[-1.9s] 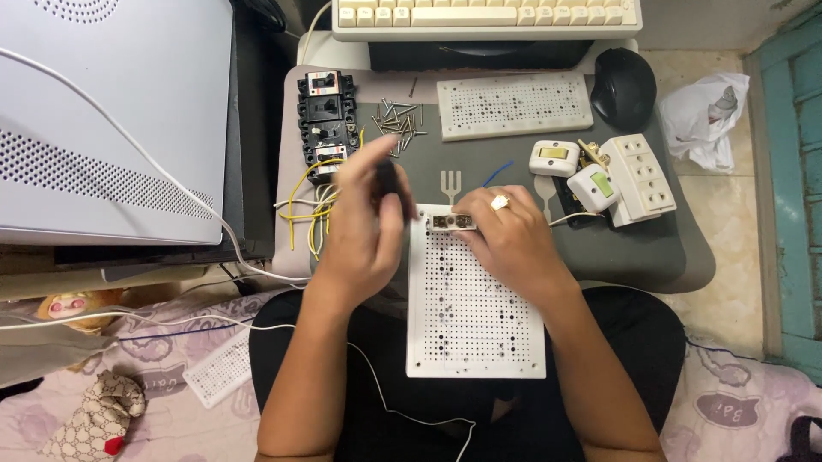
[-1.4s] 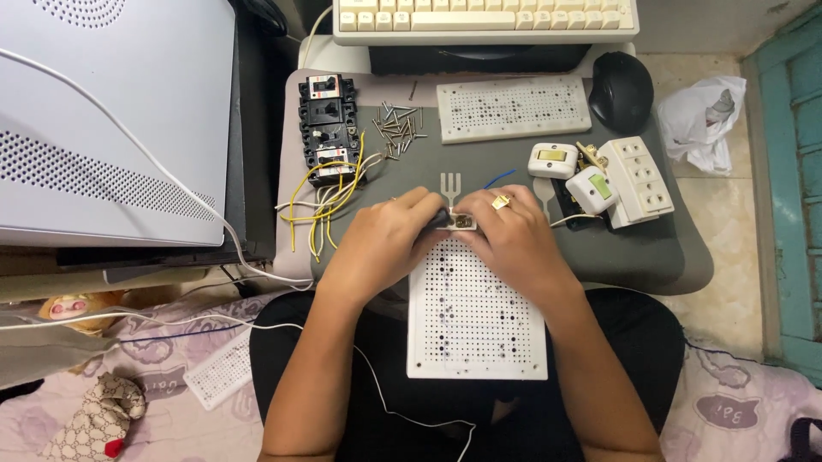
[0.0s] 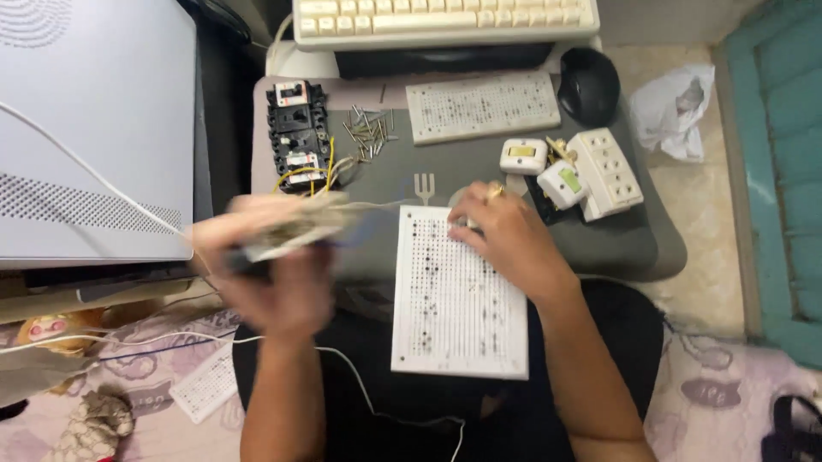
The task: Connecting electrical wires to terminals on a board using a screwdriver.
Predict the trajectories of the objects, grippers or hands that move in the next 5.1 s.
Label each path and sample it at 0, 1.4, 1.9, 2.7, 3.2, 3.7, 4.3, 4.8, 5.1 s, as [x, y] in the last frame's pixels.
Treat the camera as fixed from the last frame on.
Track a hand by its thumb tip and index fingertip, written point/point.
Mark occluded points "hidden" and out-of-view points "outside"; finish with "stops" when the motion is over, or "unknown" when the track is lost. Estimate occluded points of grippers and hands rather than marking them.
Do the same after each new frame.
black-handled screwdriver: [247, 261] [411, 248] [392, 226] [365, 195] [332, 210] [385, 236] [419, 239] stops
white ceramic fuse holder: [293, 236] [452, 241] [463, 229] [474, 212] [471, 224] [475, 219] [480, 220] [494, 223] [506, 228]
blue wire: [360, 231] hidden hidden [451, 209] [455, 203] [461, 203] [476, 194] [449, 237] [481, 221]
white wire: [366, 205] [517, 330] [520, 331] [467, 321] [434, 315] [437, 309] [433, 296] [444, 292] [445, 295]
large white perforated board: [461, 293] [447, 283] stops
left hand: [327, 246]/[296, 224] [442, 241]/[452, 225] [442, 239]/[448, 226] [386, 184]/[385, 177] [334, 189]/[353, 198] [351, 252]/[344, 236] [414, 267]/[418, 258] [409, 253]/[401, 254] [413, 246]/[406, 249]
right hand: [453, 236]/[455, 229] [467, 242]/[456, 220] [465, 236]/[465, 211] [484, 217]/[474, 184] [467, 245]/[461, 185] [469, 238]/[466, 176] [484, 220]/[473, 174] [478, 231]/[485, 185] [491, 228]/[492, 193]

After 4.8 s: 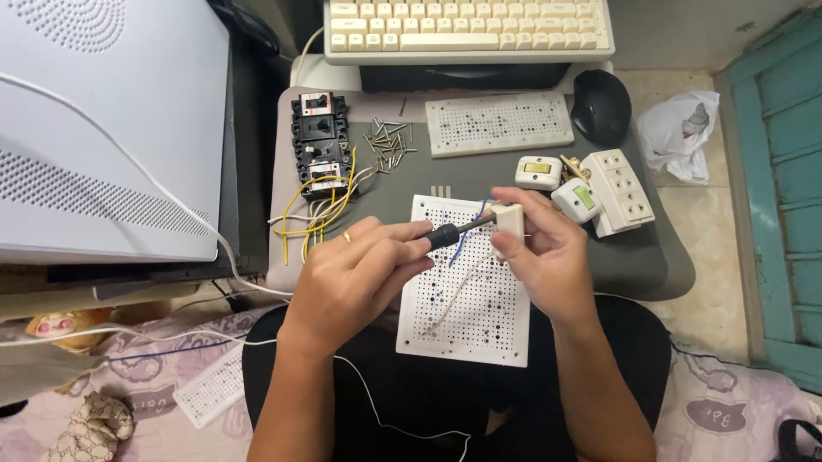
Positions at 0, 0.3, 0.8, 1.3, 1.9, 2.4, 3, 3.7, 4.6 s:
black-handled screwdriver: [439, 237] [444, 237] [447, 239] [437, 240] [431, 241] [422, 240] [444, 264] [431, 247] [450, 241]
white ceramic fuse holder: [507, 226] [520, 231] [527, 229] [508, 228] [500, 232] [496, 256] [483, 275] [520, 232] [512, 232]
blue wire: [462, 239] [495, 224] [561, 193] hidden hidden [478, 231] [371, 358] [455, 206] [457, 207]
white wire: [456, 293] [458, 295] [467, 285] [468, 294] [466, 297] [490, 339] [523, 354] [499, 346] [485, 330]
left hand: [430, 249]/[423, 250] [435, 242]/[427, 246] [439, 255]/[434, 236] [431, 247]/[432, 237] [430, 249]/[430, 238] [440, 247]/[452, 224] [436, 275]/[440, 269] [432, 238]/[431, 222] [449, 237]/[443, 251]
right hand: [492, 233]/[498, 189] [506, 229]/[507, 196] [514, 228]/[513, 194] [496, 228]/[490, 192] [490, 233]/[480, 199] [499, 242]/[482, 216] [486, 268]/[463, 267] [495, 245]/[484, 198] [490, 241]/[487, 196]

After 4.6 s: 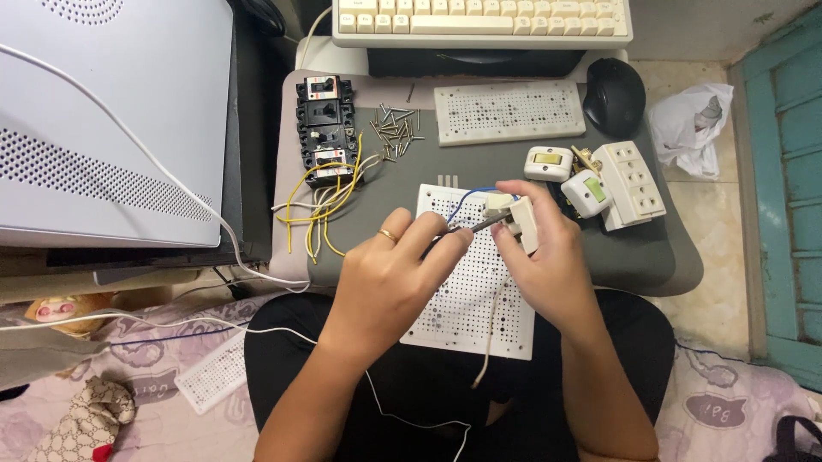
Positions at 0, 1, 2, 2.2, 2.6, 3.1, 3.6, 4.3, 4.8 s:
black-handled screwdriver: [459, 232] [441, 244] [440, 238] [435, 245] [422, 233] [376, 219] [444, 261] [397, 230] [433, 250]
white ceramic fuse holder: [521, 223] [507, 232] [508, 244] [509, 256] [500, 253] [456, 247] [500, 265] [526, 249] [541, 258]
blue wire: [465, 196] [456, 203] [465, 235] [467, 248] [458, 230] [422, 214] [411, 254] [395, 315] [466, 256]
white wire: [492, 323] [498, 333] [519, 363] [540, 365] [507, 360] hidden hidden hidden [511, 309]
left hand: [457, 228]/[451, 243] [442, 255]/[440, 234] [455, 242]/[454, 241] [455, 247]/[449, 256] [446, 231]/[442, 239] [411, 207]/[410, 213] [460, 255]/[465, 251] [420, 227]/[424, 232] [453, 262]/[446, 266]
right hand: [498, 232]/[497, 186] [488, 238]/[482, 193] [503, 257]/[476, 231] [515, 256]/[479, 238] [477, 270]/[474, 223] [512, 241]/[494, 241] [472, 271]/[466, 248] [475, 267]/[484, 241] [485, 256]/[489, 254]

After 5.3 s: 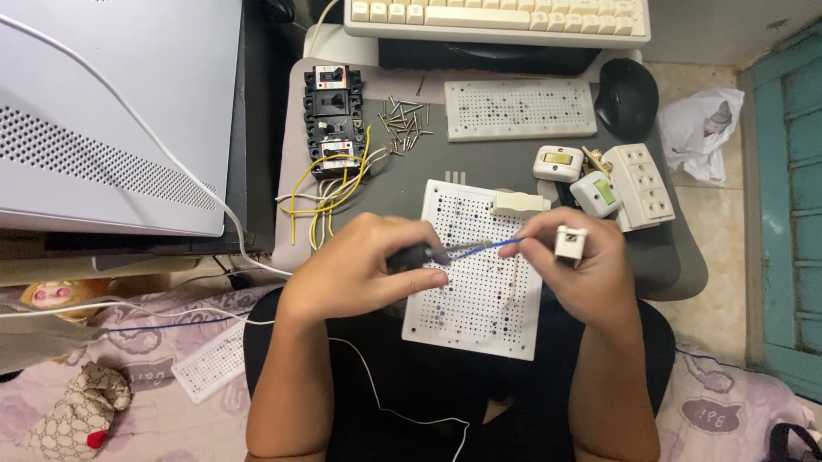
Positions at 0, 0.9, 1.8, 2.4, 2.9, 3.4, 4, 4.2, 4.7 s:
black-handled screwdriver: [421, 255] [339, 164] [463, 231] [469, 246] [475, 244] [476, 241] [467, 246] [462, 246] [459, 246]
white ceramic fuse holder: [570, 244] [552, 250] [534, 208] [523, 212] [527, 210] [532, 206] [526, 209] [521, 209] [519, 210]
blue wire: [482, 248] [358, 132] [340, 192] stops
white wire: [512, 293] [503, 294] [561, 340] [536, 330] [509, 328] stops
left hand: [440, 276]/[434, 262] [346, 170]/[335, 161] [453, 242]/[462, 224] [465, 254]/[479, 232] [471, 250]/[477, 238] [469, 252]/[466, 235] [464, 255]/[459, 233] [461, 252]/[459, 230] [458, 258]/[455, 236]
right hand: [523, 238]/[523, 237] [535, 258]/[535, 240] [560, 183]/[498, 184] [542, 189]/[495, 198] [544, 194]/[508, 204] [551, 187]/[514, 204] [541, 193]/[509, 210] [535, 195]/[504, 215] [530, 197]/[499, 216]

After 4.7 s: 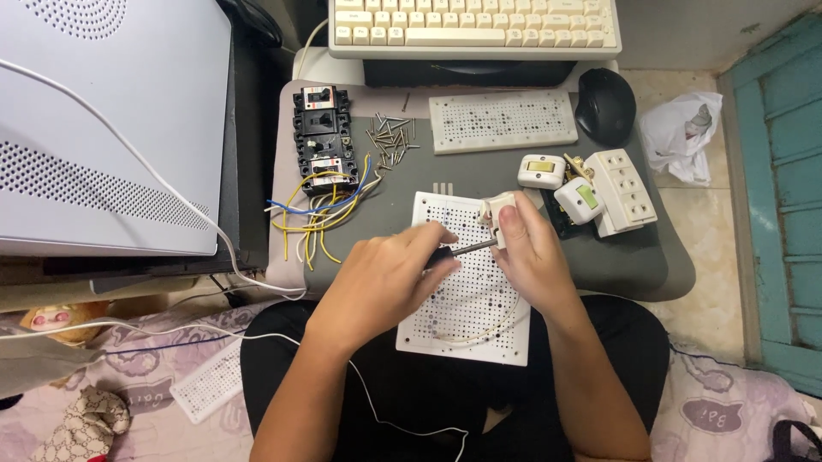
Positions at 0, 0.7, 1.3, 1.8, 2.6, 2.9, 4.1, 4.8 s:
black-handled screwdriver: [442, 254] [440, 255] [403, 195] [401, 222] [401, 222] [401, 222] [407, 219] [441, 230]
white ceramic fuse holder: [502, 217] [501, 215] [511, 211] [530, 214] [683, 185] [583, 201] [548, 213] [525, 213]
white wire: [495, 332] [493, 332] [504, 324] [475, 302] [474, 284] [371, 178] [334, 174] [334, 174]
left hand: [444, 266]/[441, 245] [442, 263]/[439, 242] [390, 227]/[401, 198] [477, 262]/[467, 250] [469, 289]/[472, 284] [368, 197]/[377, 176] [397, 245]/[388, 230] [427, 241]/[435, 220]
right hand: [511, 204]/[485, 224] [512, 202]/[485, 218] [515, 199]/[495, 200] [545, 212]/[521, 203] [693, 197]/[668, 171] [618, 193]/[584, 178] [571, 198]/[553, 172] [545, 207]/[523, 172]

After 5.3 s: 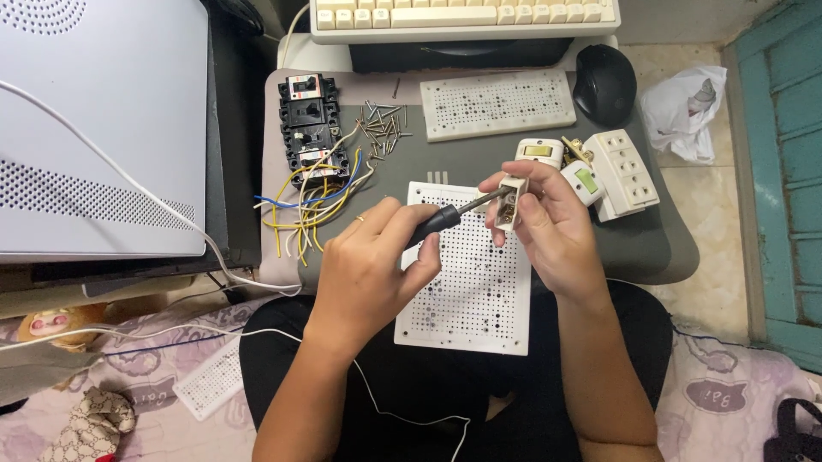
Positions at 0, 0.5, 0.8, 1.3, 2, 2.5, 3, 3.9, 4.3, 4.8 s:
black-handled screwdriver: [442, 219] [440, 217] [435, 212] [432, 209] [428, 206] [426, 203] [427, 207] [424, 217] [455, 241] [464, 233]
left hand: [435, 231]/[436, 212] [426, 227]/[441, 201] [422, 221]/[434, 200] [414, 212]/[412, 173] [405, 204]/[408, 173] [413, 203]/[411, 168] [403, 205]/[406, 167] [406, 210]/[409, 185] [441, 236]/[456, 219] [454, 241]/[475, 230]
right hand: [525, 194]/[505, 163] [512, 198]/[506, 160] [509, 202]/[499, 173] [508, 203]/[496, 176] [505, 205]/[498, 183] [503, 206]/[497, 185] [504, 206]/[497, 187] [529, 187]/[503, 167] [536, 183]/[506, 170] [526, 186]/[506, 174]

